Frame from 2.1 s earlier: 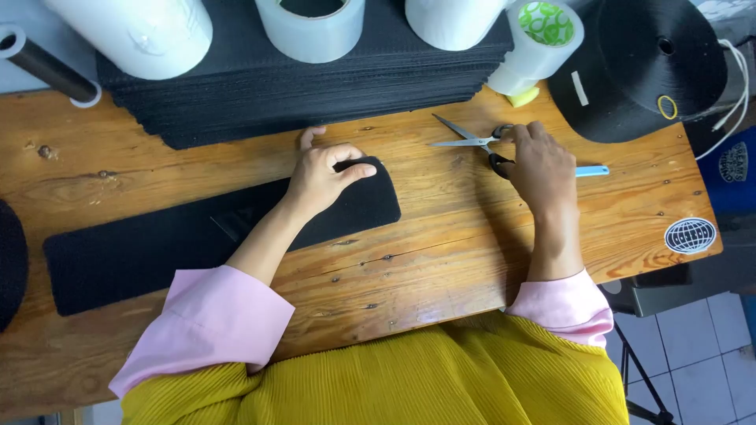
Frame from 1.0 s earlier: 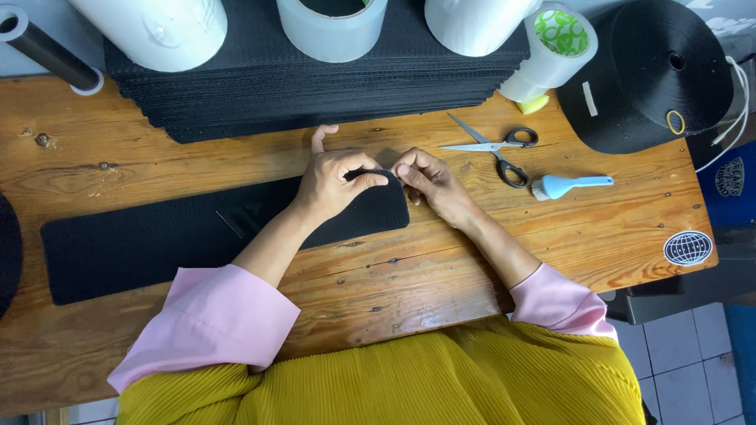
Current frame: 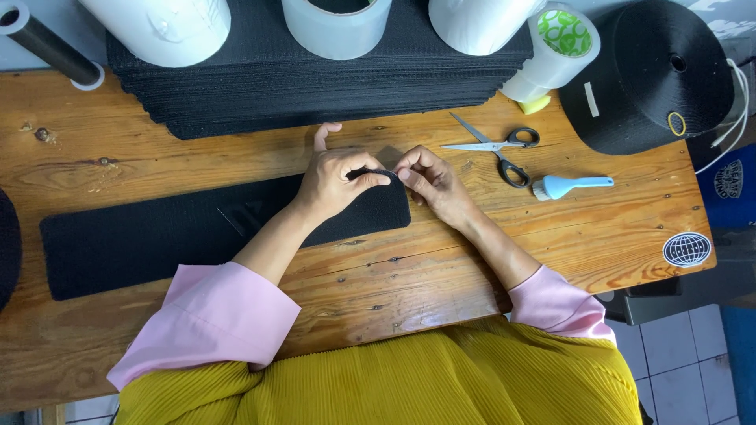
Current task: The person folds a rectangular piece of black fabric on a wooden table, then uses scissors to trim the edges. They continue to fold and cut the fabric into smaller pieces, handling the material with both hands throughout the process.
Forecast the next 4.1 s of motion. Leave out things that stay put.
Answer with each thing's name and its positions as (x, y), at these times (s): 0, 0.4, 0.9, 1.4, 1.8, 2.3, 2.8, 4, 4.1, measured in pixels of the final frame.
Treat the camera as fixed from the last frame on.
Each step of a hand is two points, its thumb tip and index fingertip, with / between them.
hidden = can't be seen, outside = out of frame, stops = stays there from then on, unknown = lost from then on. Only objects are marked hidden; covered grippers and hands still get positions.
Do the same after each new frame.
long black fabric strip with logo: (224, 230) (226, 229) (225, 230) (224, 231) (229, 229) (295, 214) (371, 182) (391, 143) (392, 142)
left hand: (392, 179)/(378, 174) (393, 183)/(379, 177) (394, 183)/(380, 177) (389, 175)/(375, 170) (388, 174)/(378, 164) (344, 180)/(342, 159) (264, 206)/(259, 186) (230, 168)/(219, 174) (231, 166)/(216, 178)
right hand: (402, 172)/(399, 171) (402, 171)/(400, 175) (404, 171)/(398, 174) (389, 183)/(396, 177) (394, 177)/(401, 177) (441, 148)/(448, 147) (512, 119)/(520, 122) (549, 114)/(559, 118) (549, 113)/(560, 119)

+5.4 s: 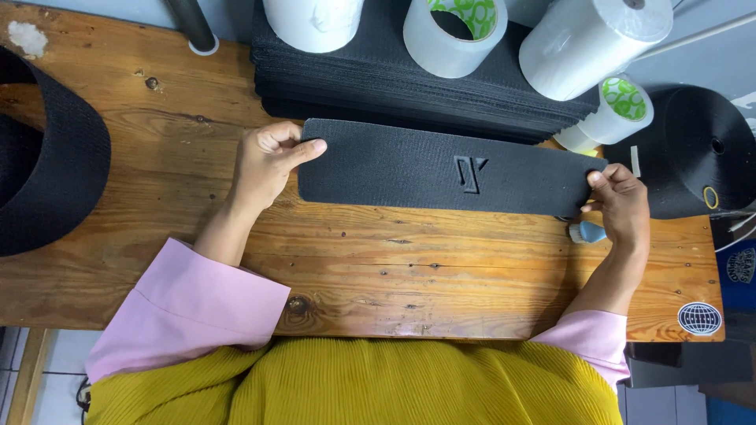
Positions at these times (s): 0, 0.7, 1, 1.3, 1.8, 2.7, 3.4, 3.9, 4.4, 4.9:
long black fabric strip with logo: (458, 172) (440, 181) (439, 197) (445, 200) (477, 186) (375, 161) (297, 192) (290, 206) stops
left hand: (325, 143)/(304, 161) (316, 148)/(301, 162) (326, 154)/(309, 167) (332, 157)/(320, 164) (408, 218)/(398, 173) (333, 139)/(334, 123) (295, 165)/(301, 155) (290, 178)/(292, 177) (426, 165)/(427, 158) (437, 162)/(438, 160)
right hand: (590, 172)/(597, 183) (486, 145)/(489, 124) (356, 155)/(349, 127) (365, 151)/(366, 148) (419, 99)/(418, 103) (517, 139)/(517, 158) (453, 196)/(450, 204) (444, 210)/(454, 225) (441, 212)/(439, 214) (440, 213)/(440, 218)

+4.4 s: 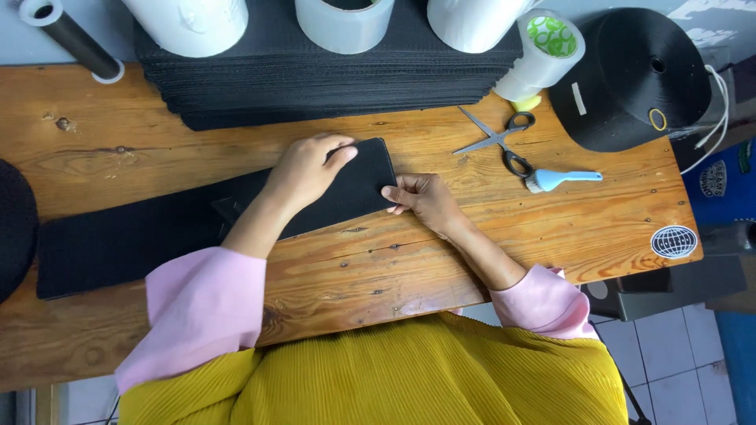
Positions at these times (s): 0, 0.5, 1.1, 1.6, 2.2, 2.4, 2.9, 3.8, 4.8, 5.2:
left hand: (352, 148)/(355, 140) (366, 142)/(369, 139) (366, 145)/(369, 145) (365, 143)/(369, 144) (369, 141)/(372, 140) (370, 139)/(373, 139) (376, 145)/(372, 139) (375, 147)/(373, 142) (375, 144)/(375, 146) (376, 147)/(375, 148)
right hand: (385, 191)/(385, 194) (383, 192)/(385, 198) (381, 193)/(389, 204) (383, 193)/(391, 205) (394, 192)/(395, 200) (393, 191)/(394, 196) (407, 174)/(396, 183) (401, 193)/(398, 196) stops

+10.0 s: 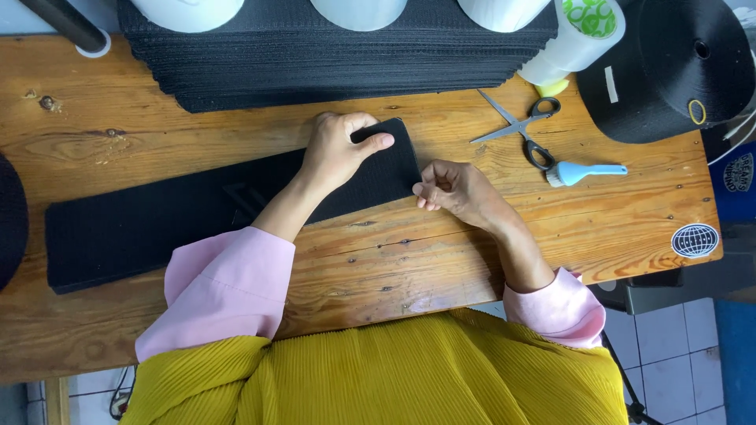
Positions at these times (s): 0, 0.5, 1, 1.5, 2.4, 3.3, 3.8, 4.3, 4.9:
black-handled scissors: (519, 126) (519, 126) (519, 126) (519, 126) (519, 126) (513, 134) (510, 134) (496, 148) (441, 184)
left hand: (392, 130)/(383, 136) (388, 130)/(378, 133) (390, 132)/(378, 136) (392, 132)/(380, 138) (388, 130)/(377, 136) (383, 127)/(376, 133) (380, 127)/(373, 133) stops
right hand: (414, 194)/(416, 192) (414, 190)/(418, 191) (414, 188)/(416, 190) (415, 186)/(417, 187) (530, 119)/(529, 112) (528, 156)/(527, 113) (530, 162)/(532, 125) (509, 165)/(513, 148) (440, 209)/(447, 202)

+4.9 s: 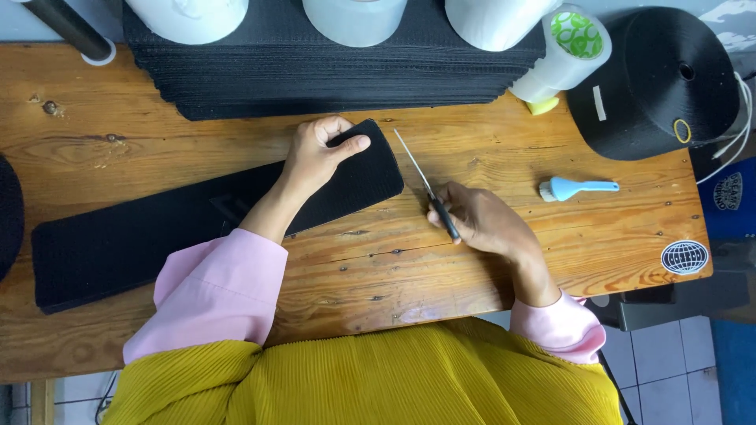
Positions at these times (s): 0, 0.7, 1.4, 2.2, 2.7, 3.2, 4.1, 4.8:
black-handled scissors: (430, 194) (415, 197) stops
right hand: (430, 218)/(437, 212) (414, 228)/(432, 217) (413, 227)/(429, 213) (415, 224)/(432, 216) (412, 226)/(432, 215) (416, 225)/(434, 215) stops

